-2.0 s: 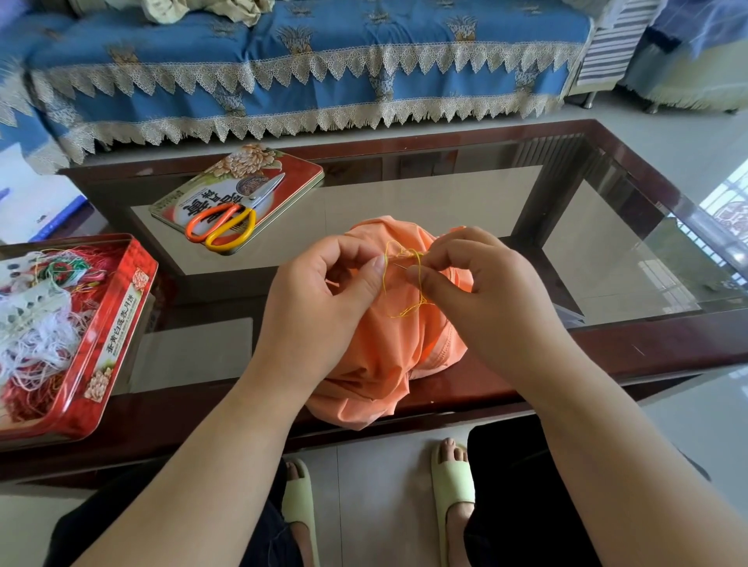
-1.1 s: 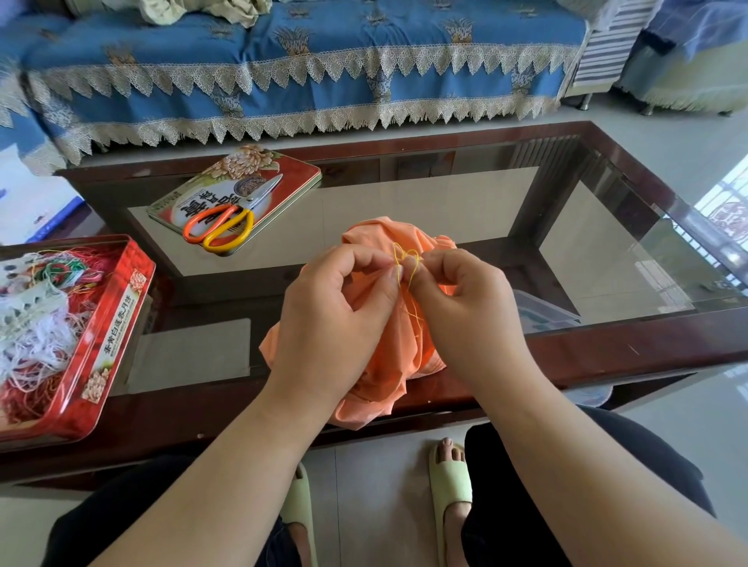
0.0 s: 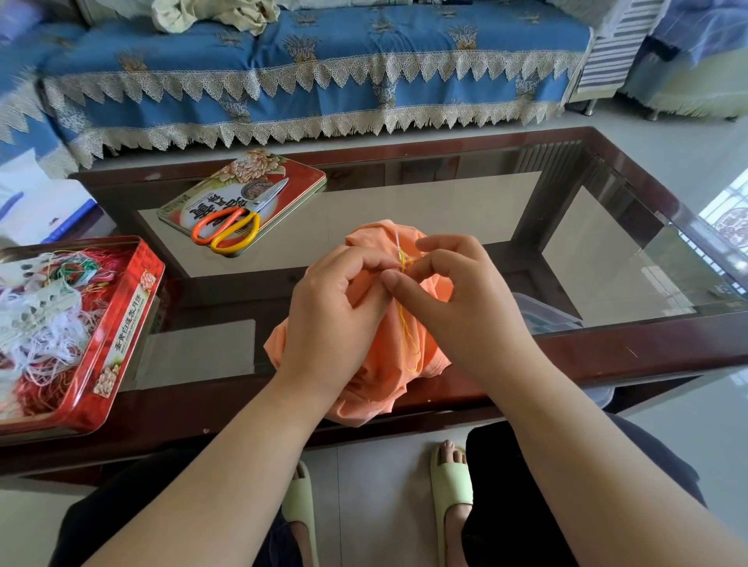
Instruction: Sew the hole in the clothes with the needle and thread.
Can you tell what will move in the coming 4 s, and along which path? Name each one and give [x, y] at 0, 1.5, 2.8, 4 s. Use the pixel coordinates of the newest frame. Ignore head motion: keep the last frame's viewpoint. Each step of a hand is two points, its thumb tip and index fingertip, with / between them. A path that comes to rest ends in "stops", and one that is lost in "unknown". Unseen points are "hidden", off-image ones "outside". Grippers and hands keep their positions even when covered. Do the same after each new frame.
needle with yellow thread: [400, 250] [408, 261] [392, 224] [477, 180]
left hand: [392, 270]/[396, 259] [415, 274]/[420, 269] [408, 305]/[415, 307] [456, 376]/[447, 383]
right hand: [385, 274]/[398, 292] [409, 253]/[404, 264] [385, 206]/[388, 234] [471, 178]/[457, 188]

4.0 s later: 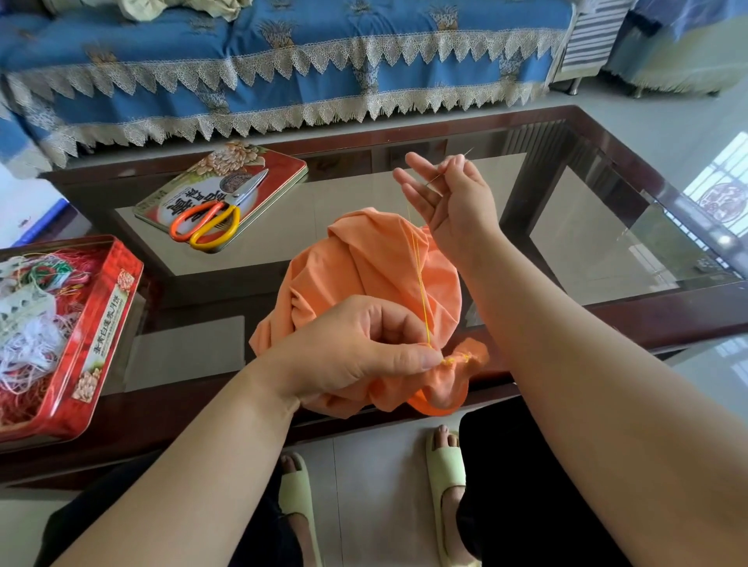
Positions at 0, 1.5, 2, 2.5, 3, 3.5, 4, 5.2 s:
orange garment: [368, 306] [359, 318] [361, 316] [360, 315] [354, 316] [353, 315] [355, 312] [361, 311]
needle with yellow thread: [458, 161] [389, 191] [390, 204] [370, 218] [377, 264] [380, 269] [376, 273] [383, 258]
left hand: [440, 361]/[431, 369] [394, 268]/[396, 278] [390, 307]/[377, 304] [402, 289]/[409, 304] [361, 264]/[381, 281] [369, 262]/[379, 263] [369, 250]/[370, 250] [378, 265]/[383, 260]
right hand: [453, 160]/[438, 170] [385, 196]/[380, 215] [393, 210]/[386, 216] [376, 217]/[366, 225] [374, 262]/[370, 288] [386, 274]/[372, 301] [385, 276]/[374, 301] [383, 261]/[394, 282]

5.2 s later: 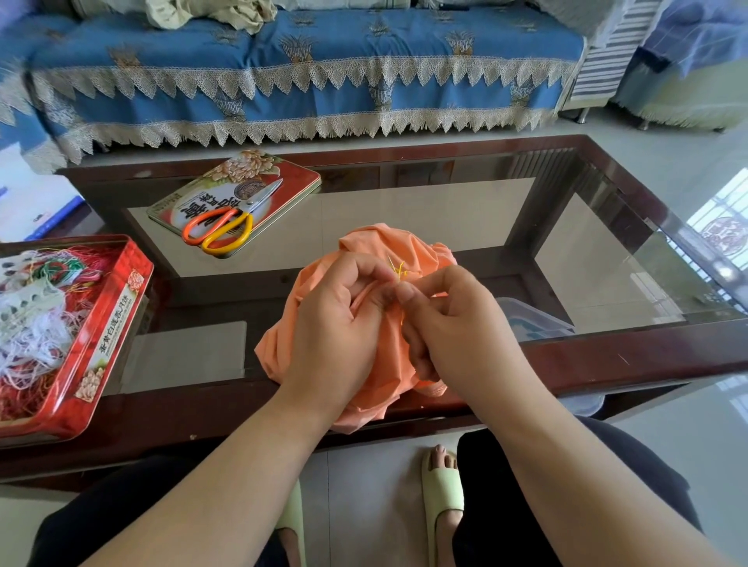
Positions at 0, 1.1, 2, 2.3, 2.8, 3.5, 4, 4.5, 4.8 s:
needle with yellow thread: [399, 276] [397, 258] [436, 86] [458, 76] [480, 80] [406, 164] [400, 215] [371, 282] [388, 292]
left hand: [392, 283]/[399, 279] [402, 282]/[406, 282] [433, 330]/[449, 325] [440, 343]/[457, 348] [449, 355]/[445, 367] [421, 295]/[419, 316] [404, 300]/[411, 303] [400, 310]/[411, 306] [394, 283]/[402, 286]
right hand: [398, 279]/[408, 301] [389, 244]/[392, 266] [436, 84]/[419, 104] [458, 75]/[438, 93] [473, 84]/[454, 102] [404, 164]/[394, 177] [406, 231]/[402, 244] [370, 294]/[367, 315] [388, 308]/[387, 326]

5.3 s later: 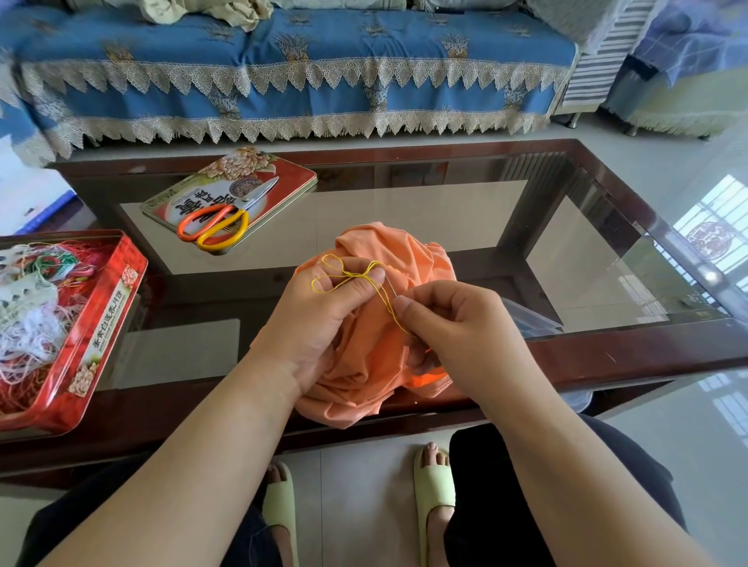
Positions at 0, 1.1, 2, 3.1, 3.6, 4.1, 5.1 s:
needle with yellow thread: [392, 290] [395, 289] [397, 286] [395, 262] [408, 272] [444, 137] [409, 181]
left hand: [384, 274]/[390, 270] [389, 267]/[384, 261] [390, 268]/[387, 259] [401, 284]/[404, 273] [409, 291]/[410, 277] [403, 298]/[421, 297] [428, 336]/[431, 339]
right hand: [393, 299]/[392, 316] [398, 297]/[396, 312] [403, 295]/[400, 315] [395, 290]/[421, 277] [411, 263]/[405, 286] [440, 140]/[429, 176] [411, 191]/[419, 210]

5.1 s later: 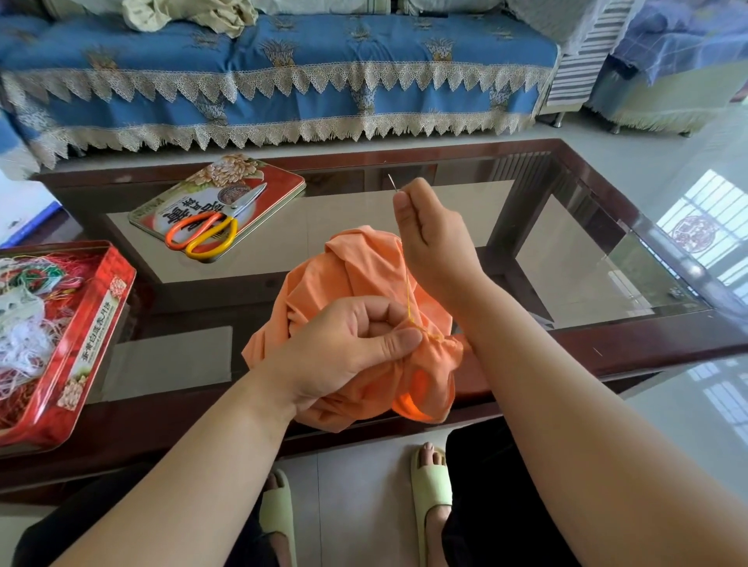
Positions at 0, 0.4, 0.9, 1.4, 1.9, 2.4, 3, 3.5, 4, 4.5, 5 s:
needle with yellow thread: [394, 186] [412, 181] [353, 206] [382, 265] [418, 230] [421, 229] [403, 241] [405, 246] [393, 274] stops
left hand: [417, 338]/[420, 341] [421, 358]/[418, 361] [420, 336]/[418, 335] [387, 282]/[391, 276] [373, 281]/[365, 280] [317, 242]/[322, 239] [397, 269]/[393, 255] [382, 257]/[386, 258] [393, 259]/[389, 253] [381, 266]/[386, 255] [384, 270]/[388, 253]
right hand: [397, 195]/[405, 214] [417, 191]/[419, 213] [355, 216]/[346, 234] [380, 273]/[381, 305] [414, 244]/[407, 261] [423, 232]/[425, 238] [404, 245]/[404, 251] [408, 255]/[407, 268] [400, 288]/[389, 312] stops

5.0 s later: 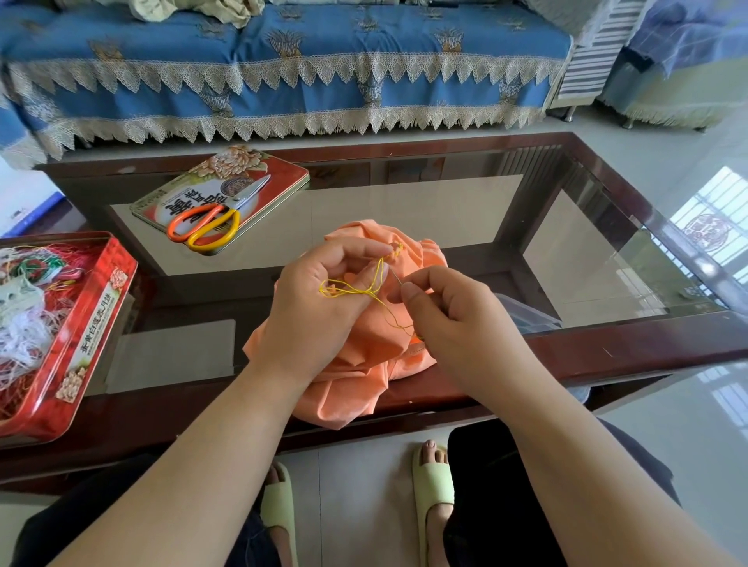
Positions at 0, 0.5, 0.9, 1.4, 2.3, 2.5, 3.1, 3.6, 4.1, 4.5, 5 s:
orange garment: [360, 325] [357, 324] [357, 325] [356, 324] [359, 335] [350, 333] [353, 335] [353, 331] [350, 345] [346, 333] [342, 333]
needle with yellow thread: [396, 274] [405, 279] [395, 261] [395, 264] [428, 180] [379, 196] [383, 157] [440, 162] [297, 191] [351, 243] [346, 299]
left hand: [386, 264]/[391, 246] [402, 279]/[414, 258] [397, 271]/[393, 258] [395, 270]/[397, 260] [357, 296]/[364, 287] [347, 301]/[347, 292] [374, 339]/[379, 335] [380, 336]/[380, 346] [356, 314]/[351, 326] [355, 295]/[354, 291] [338, 293]/[348, 290]
right hand: [404, 285]/[391, 302] [400, 276]/[406, 305] [399, 270]/[413, 294] [404, 274]/[413, 261] [422, 196]/[408, 206] [376, 193]/[373, 207] [372, 166]/[367, 178] [426, 164]/[418, 173] [285, 205]/[268, 223] [346, 247]/[343, 281] [348, 304]/[351, 322]

